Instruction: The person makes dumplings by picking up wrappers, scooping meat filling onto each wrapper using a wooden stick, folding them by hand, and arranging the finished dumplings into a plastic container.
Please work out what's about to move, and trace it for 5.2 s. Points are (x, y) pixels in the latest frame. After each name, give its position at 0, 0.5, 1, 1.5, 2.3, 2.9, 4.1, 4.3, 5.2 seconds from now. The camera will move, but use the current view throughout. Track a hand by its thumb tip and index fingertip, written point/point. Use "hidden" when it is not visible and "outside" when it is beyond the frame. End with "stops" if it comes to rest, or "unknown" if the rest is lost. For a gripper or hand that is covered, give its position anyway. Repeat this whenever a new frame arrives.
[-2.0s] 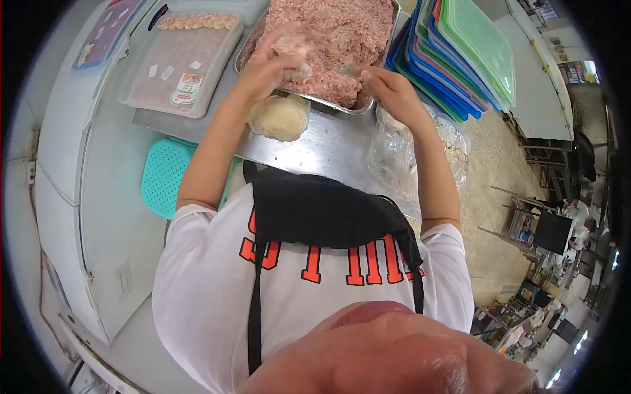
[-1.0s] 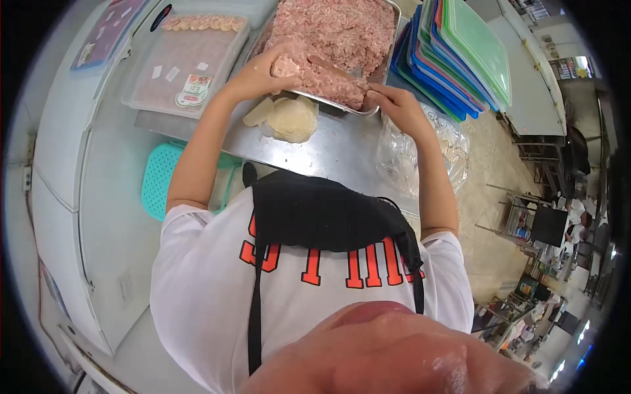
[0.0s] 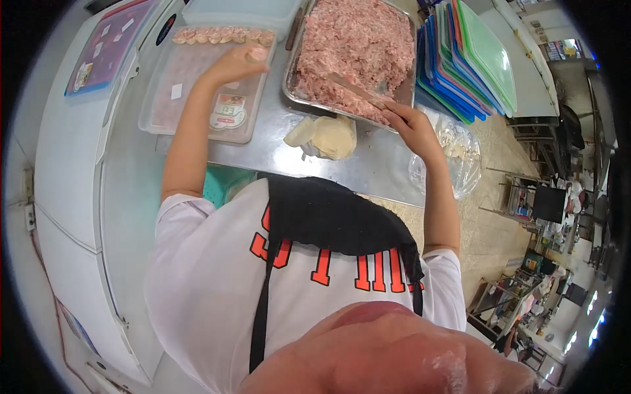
wooden spreading stick: (357, 91) (371, 99) hidden hidden hidden hidden (401, 105) (402, 99) (377, 105)
meat dumpling in round wrapper: (256, 54) (264, 44) (262, 49) stops
meat dumpling in round wrapper: hidden hidden hidden (324, 133) (280, 93) (250, 80) (357, 79) (373, 84) (350, 98)
left hand: (268, 66)/(264, 50) (265, 46)/(262, 25) (300, 108)/(301, 98) (307, 130)/(304, 126) (274, 85)/(279, 77) (242, 71)/(245, 63) (342, 58)/(352, 52) (377, 88)/(369, 60) (360, 109)/(348, 87)
right hand: (387, 112)/(386, 102) (396, 113)/(392, 110) (373, 113)/(376, 113) (368, 111)/(370, 112) (372, 112)/(376, 113) (343, 99)/(350, 104) (417, 108)/(409, 106) (418, 108)/(411, 118) (401, 115)/(399, 109)

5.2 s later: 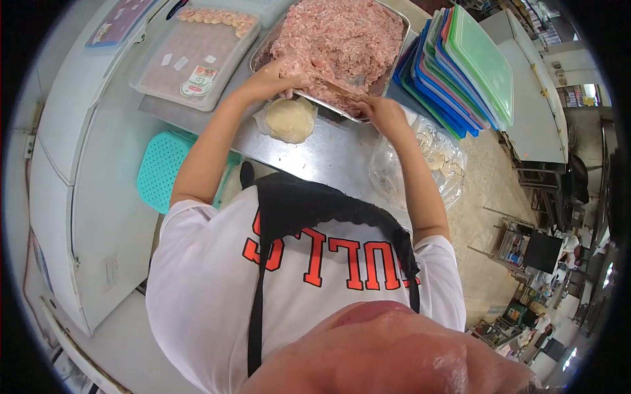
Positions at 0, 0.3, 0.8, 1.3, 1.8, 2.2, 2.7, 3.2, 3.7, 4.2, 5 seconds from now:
wooden spreading stick: (337, 90) (312, 78) (328, 49) (346, 57) (315, 50) (307, 53) (333, 59) (332, 81) (340, 84) (335, 85) (326, 85)
meat dumpling in round wrapper: (293, 69) (294, 68) (293, 47) (295, 43) (294, 43) (268, 37) (229, 30) stops
meat dumpling in round wrapper: hidden hidden hidden hidden hidden hidden hidden hidden hidden (285, 111) (266, 110)
left hand: (306, 82)/(303, 64) (307, 83)/(308, 61) (308, 50)/(308, 41) (303, 55)/(307, 18) (300, 53)/(300, 32) (275, 46)/(277, 30) (227, 32)/(224, 16) (235, 32)/(237, 11) (288, 126)/(293, 113) (281, 103)/(281, 103) (268, 93)/(277, 96)
right hand: (362, 102)/(364, 98) (349, 101)/(348, 94) (350, 77)/(354, 71) (359, 86)/(362, 85) (348, 72)/(351, 64) (334, 75)/(338, 70) (350, 83)/(350, 81) (358, 83)/(368, 90) (356, 94)/(364, 97) (345, 103)/(352, 106) (351, 84)/(364, 89)

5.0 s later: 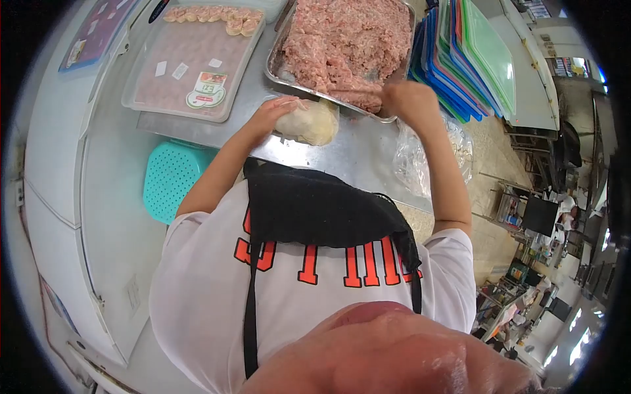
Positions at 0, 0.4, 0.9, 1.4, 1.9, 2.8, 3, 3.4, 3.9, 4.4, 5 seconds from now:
wooden spreading stick: (357, 91) (353, 89) (347, 87) (336, 76) (356, 70) (352, 83) (352, 94) (362, 85) (372, 86) (357, 75) (363, 76)
meat dumpling in round wrapper: (296, 119) (288, 124) (297, 99) (306, 65) (300, 52) (324, 75) (337, 72) (345, 78) (346, 69) (325, 59) (321, 56)
left hand: (297, 102)/(305, 103) (285, 104)/(296, 107) (286, 79)/(297, 76) (278, 28)/(316, 30) (285, 22)/(312, 24) (324, 83)/(319, 65) (336, 79)/(331, 57) (348, 85)/(353, 58) (356, 76)/(357, 35) (334, 73)/(332, 62) (331, 73)/(328, 38)
right hand: (383, 91)/(394, 94) (356, 88)/(364, 90) (361, 89)/(360, 102) (367, 102)/(369, 91) (380, 94)/(379, 86) (381, 104)/(380, 97) (380, 108)/(380, 102) (391, 106)/(386, 96) (393, 103)/(388, 104) (382, 98)/(380, 88) (385, 100)/(382, 94)

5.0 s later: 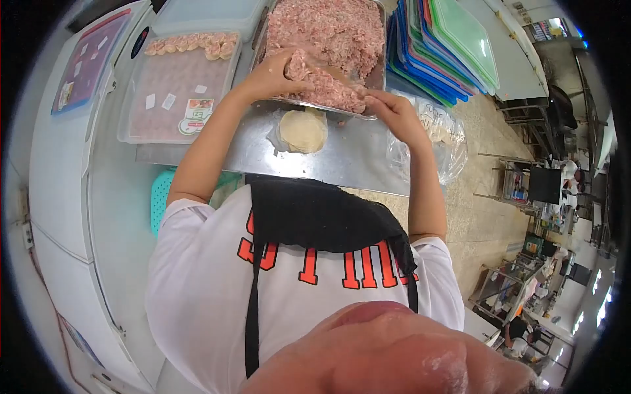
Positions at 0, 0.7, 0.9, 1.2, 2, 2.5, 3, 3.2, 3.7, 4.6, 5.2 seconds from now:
wooden spreading stick: (340, 79) (344, 84) (323, 87) (317, 76) (300, 79) (343, 69) (341, 85) (340, 93) (332, 89) (317, 81) (324, 87)
meat dumpling in round wrapper: (297, 67) (294, 71) (301, 73) (293, 70) (278, 69) (190, 53) (204, 51) stops
meat dumpling in round wrapper: hidden hidden hidden hidden hidden hidden hidden hidden (309, 130) (283, 105) (283, 72)
left hand: (309, 82)/(301, 49) (302, 84)/(296, 66) (316, 88)/(311, 67) (318, 84)/(310, 75) (289, 80)/(287, 59) (193, 59)/(189, 43) (208, 54)/(204, 27) (222, 63)/(222, 40) (305, 141)/(306, 126) (276, 88)/(286, 84) (253, 46)/(286, 44)
right hand: (365, 98)/(361, 93) (369, 106)/(370, 100) (359, 106)/(355, 97) (359, 97)/(357, 88) (341, 94)/(339, 85) (361, 88)/(360, 85) (371, 91)/(376, 95) (365, 96)/(371, 97) (359, 99)/(363, 101) (328, 82)/(332, 95) (348, 99)/(348, 90)

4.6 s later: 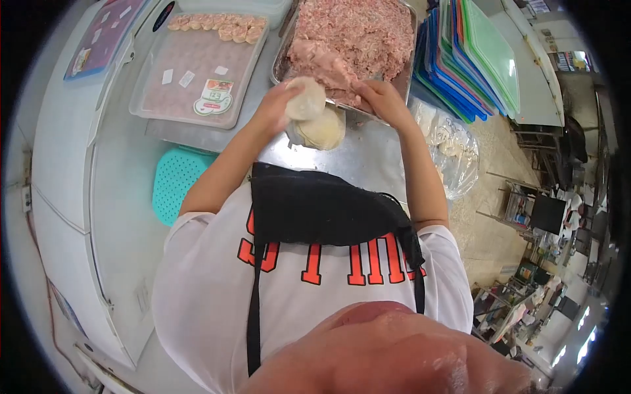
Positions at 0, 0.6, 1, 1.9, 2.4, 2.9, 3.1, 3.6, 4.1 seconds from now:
wooden spreading stick: (343, 79) (349, 86) (342, 75) (363, 93) (363, 95) (358, 90) (352, 84) (335, 69) (360, 81)
meat dumpling in round wrapper: (305, 98) (309, 65) (307, 61) (342, 82) (332, 76) (335, 79) (327, 67) (285, 50) (205, 33)
left hand: (300, 80)/(311, 77) (282, 34)/(315, 37) (278, 26)/(320, 32) (355, 97)/(360, 76) (340, 91)/(333, 70) (346, 92)/(343, 75) (344, 85)/(339, 68) (297, 70)/(299, 46) (211, 37)/(202, 18)
right hand: (354, 81)/(356, 95) (372, 102)/(374, 93) (371, 96)/(372, 86) (393, 115)/(384, 108) (387, 104)/(386, 98) (390, 111)/(386, 101) (392, 106)/(391, 96) (370, 94)/(371, 86) (375, 106)/(375, 104)

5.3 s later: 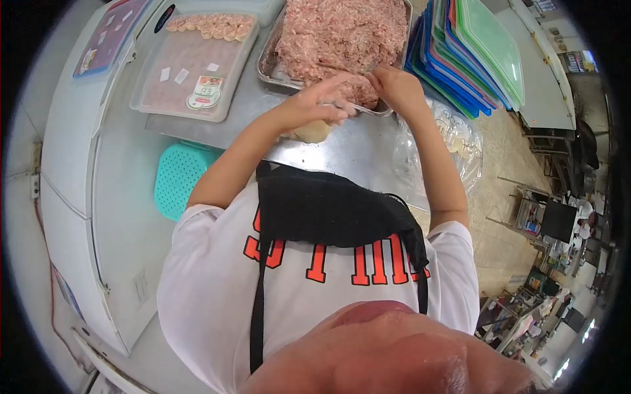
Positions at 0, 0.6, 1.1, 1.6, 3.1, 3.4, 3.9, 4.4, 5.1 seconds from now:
wooden spreading stick: hidden hidden (351, 79) (345, 78) (355, 49) (347, 64) (335, 66) (331, 74) (341, 82)
meat dumpling in round wrapper: hidden (315, 122) (292, 88) (282, 41) (307, 47) (318, 60) (300, 57) (300, 62) (314, 68)
left hand: (336, 107)/(346, 83) (311, 120)/(310, 113) (288, 69)/(297, 65) (249, 21)/(287, 19) (297, 30)/(314, 27) (334, 68)/(338, 20) (313, 68)/(317, 53) (314, 73)/(315, 56) (331, 85)/(329, 64)
right hand: (372, 75)/(378, 77) (373, 99)/(376, 101) (364, 91)/(366, 98) (372, 86)/(378, 90) (385, 78)/(384, 72) (385, 90)/(377, 84) (367, 94)/(366, 81) (359, 96)/(363, 93) (384, 106)/(385, 94)

